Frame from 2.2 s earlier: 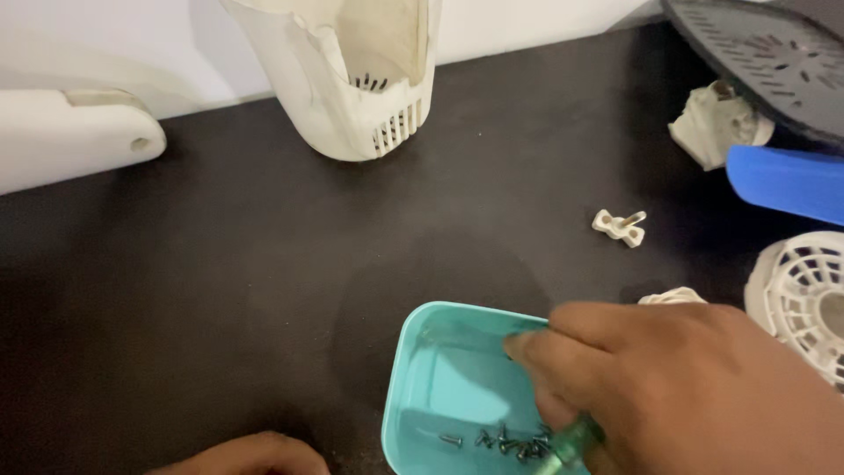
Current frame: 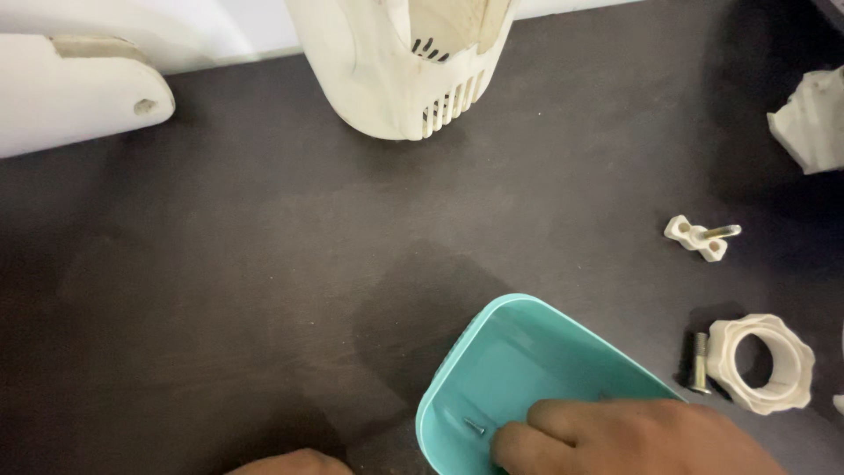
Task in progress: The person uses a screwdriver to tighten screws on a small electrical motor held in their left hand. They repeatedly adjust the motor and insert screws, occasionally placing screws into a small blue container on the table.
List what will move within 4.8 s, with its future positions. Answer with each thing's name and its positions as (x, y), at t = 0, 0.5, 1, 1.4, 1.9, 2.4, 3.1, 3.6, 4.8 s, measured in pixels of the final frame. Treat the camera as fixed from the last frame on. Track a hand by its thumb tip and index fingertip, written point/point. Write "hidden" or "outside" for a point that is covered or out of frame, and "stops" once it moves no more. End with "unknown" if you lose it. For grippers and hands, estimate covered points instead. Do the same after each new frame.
green-handled screwdriver: hidden (755, 466) outside outside outside outside outside outside outside
teal plastic container: (547, 402) (581, 387) stops
right hand: (521, 470)/(521, 448) (577, 374)/(578, 351) outside outside outside outside outside outside outside

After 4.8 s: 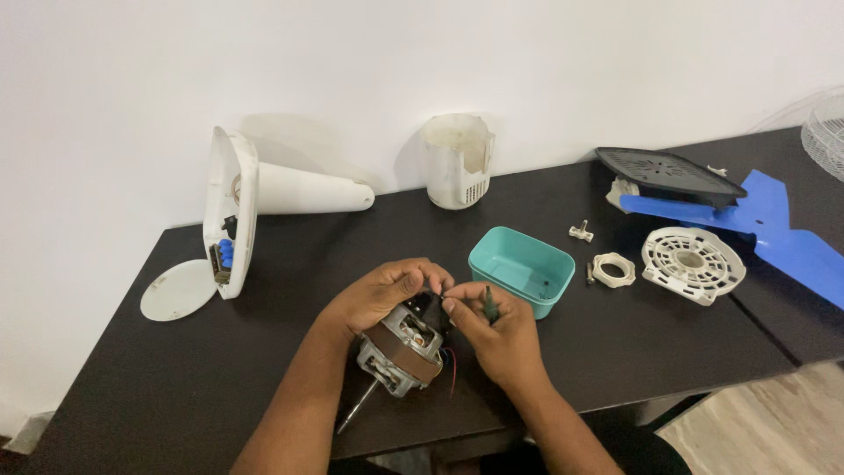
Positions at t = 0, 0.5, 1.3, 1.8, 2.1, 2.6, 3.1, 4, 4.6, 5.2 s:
green-handled screwdriver: (489, 307) (487, 309) (487, 304) (482, 312) (491, 307) (488, 284) (498, 295) (498, 296) (489, 296) (474, 308)
left hand: (419, 271)/(436, 295) (420, 273)/(438, 295) (435, 271)/(451, 281) (435, 271)/(449, 285) (440, 279)/(453, 291) (443, 289)/(455, 303) (441, 289)/(453, 299) (441, 290)/(453, 301) (442, 289)/(451, 299) (444, 298)/(466, 305)
right hand: (449, 303)/(446, 300) (446, 302)/(445, 299) (450, 297)/(444, 287) (451, 305)/(445, 290) (449, 301)/(448, 292) (503, 300)/(480, 292) (498, 300)/(504, 289) (501, 297)/(532, 272) (495, 299)/(550, 274) (462, 317)/(487, 301)

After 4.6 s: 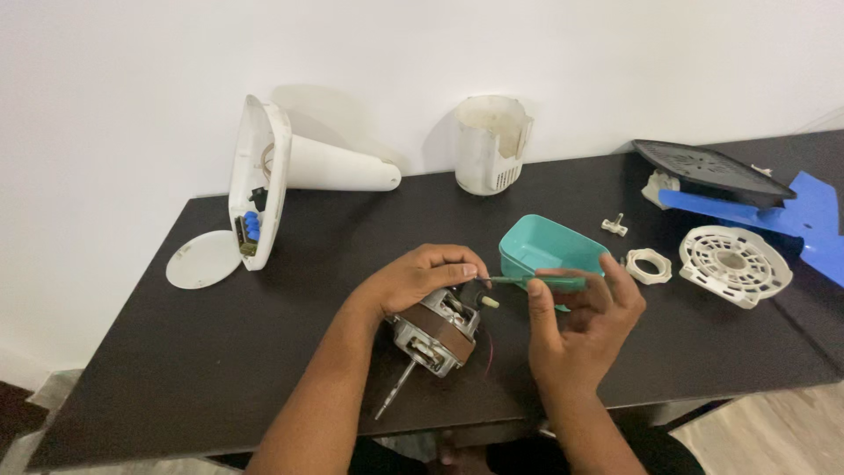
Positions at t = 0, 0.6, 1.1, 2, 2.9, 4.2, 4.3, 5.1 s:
green-handled screwdriver: (531, 281) (515, 292) (549, 290) (546, 295) (550, 311) (543, 302) (545, 303) (539, 316)
small metal screw: (477, 280) (486, 285) (493, 290) (493, 291) (495, 296) hidden hidden hidden
left hand: (477, 272)/(485, 282) (480, 281)/(500, 290) (485, 279)/(502, 286) (488, 281)/(501, 294) (488, 285)/(501, 298) stops
right hand: (538, 284)/(599, 260) (502, 301)/(531, 286) (558, 294)/(601, 267) (546, 298)/(584, 274) (550, 310)/(603, 313) (544, 303)/(559, 295) (546, 303)/(561, 295) (534, 332)/(543, 310)

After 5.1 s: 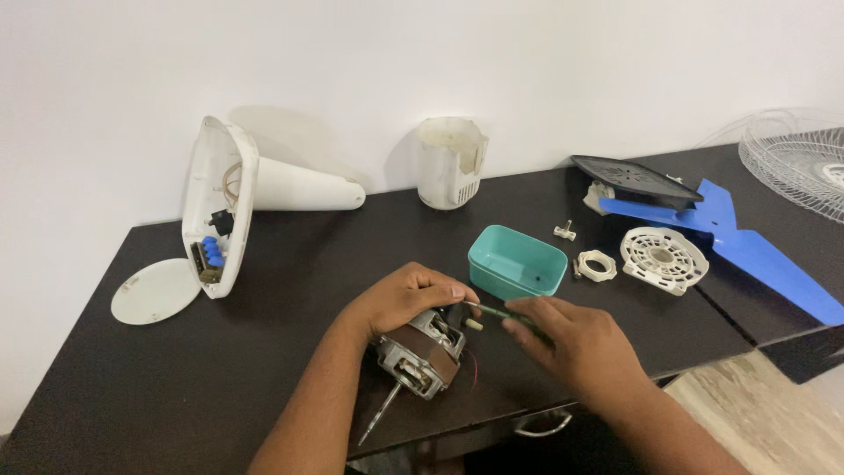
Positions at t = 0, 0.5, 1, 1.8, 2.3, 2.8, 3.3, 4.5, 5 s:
right hand: (508, 332)/(514, 311) (507, 327)/(509, 311) (509, 325)/(513, 292) (507, 322)/(513, 297) (504, 321)/(508, 300) (518, 305)/(524, 293) (499, 318)/(515, 302) (510, 324)/(516, 291) (504, 322)/(523, 310)

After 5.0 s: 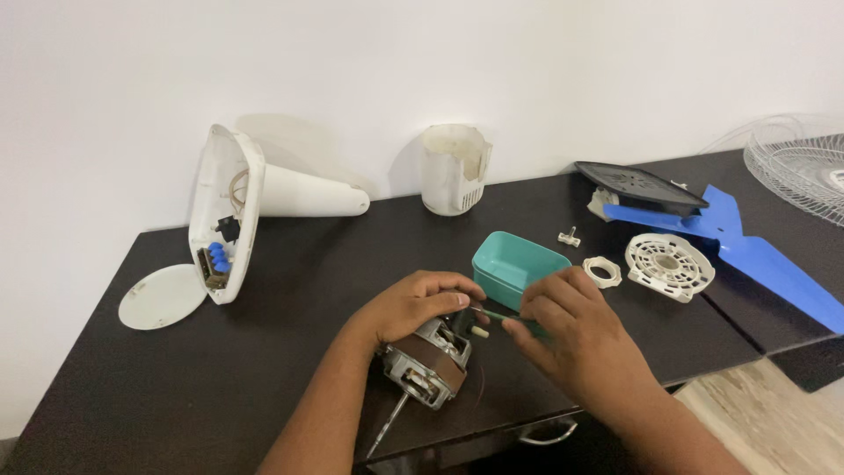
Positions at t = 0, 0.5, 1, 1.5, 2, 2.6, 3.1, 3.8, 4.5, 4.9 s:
right hand: (508, 330)/(527, 318) (506, 332)/(521, 303) (507, 330)/(519, 313) (516, 330)/(532, 308) (521, 330)/(541, 305) (523, 335)/(537, 318) (517, 334)/(538, 309) (521, 334)/(539, 326) (516, 323)/(532, 322) (520, 338)/(531, 317)

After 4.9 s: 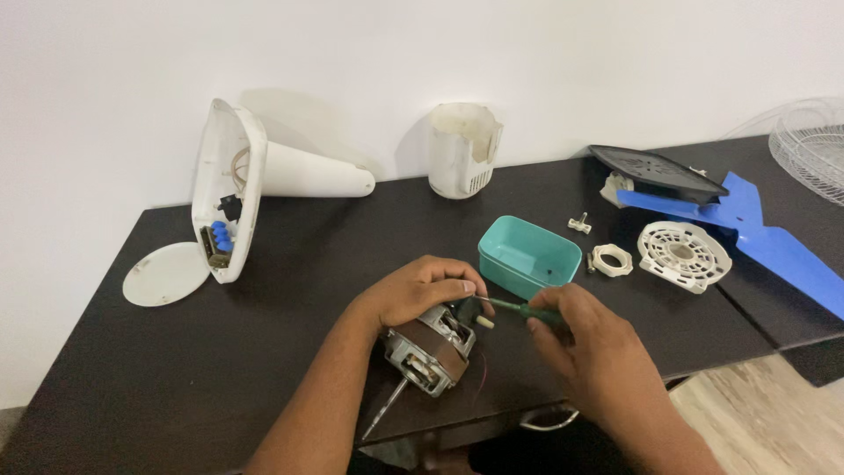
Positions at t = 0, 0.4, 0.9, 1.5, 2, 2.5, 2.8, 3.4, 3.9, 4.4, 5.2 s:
green-handled screwdriver: (526, 310) (525, 308) (521, 310) (520, 308) (521, 308) (530, 312) (525, 311) (528, 314) (551, 293) (492, 273) (496, 263)
right hand: (530, 326)/(542, 305) (532, 309)/(547, 305) (530, 318)/(543, 316) (526, 315)/(544, 306) (528, 314)/(547, 312) (528, 324)/(550, 309) (521, 322)/(543, 305) (520, 317)/(541, 312) (549, 307)/(545, 293) (481, 309)/(486, 293) (480, 307)/(494, 293)

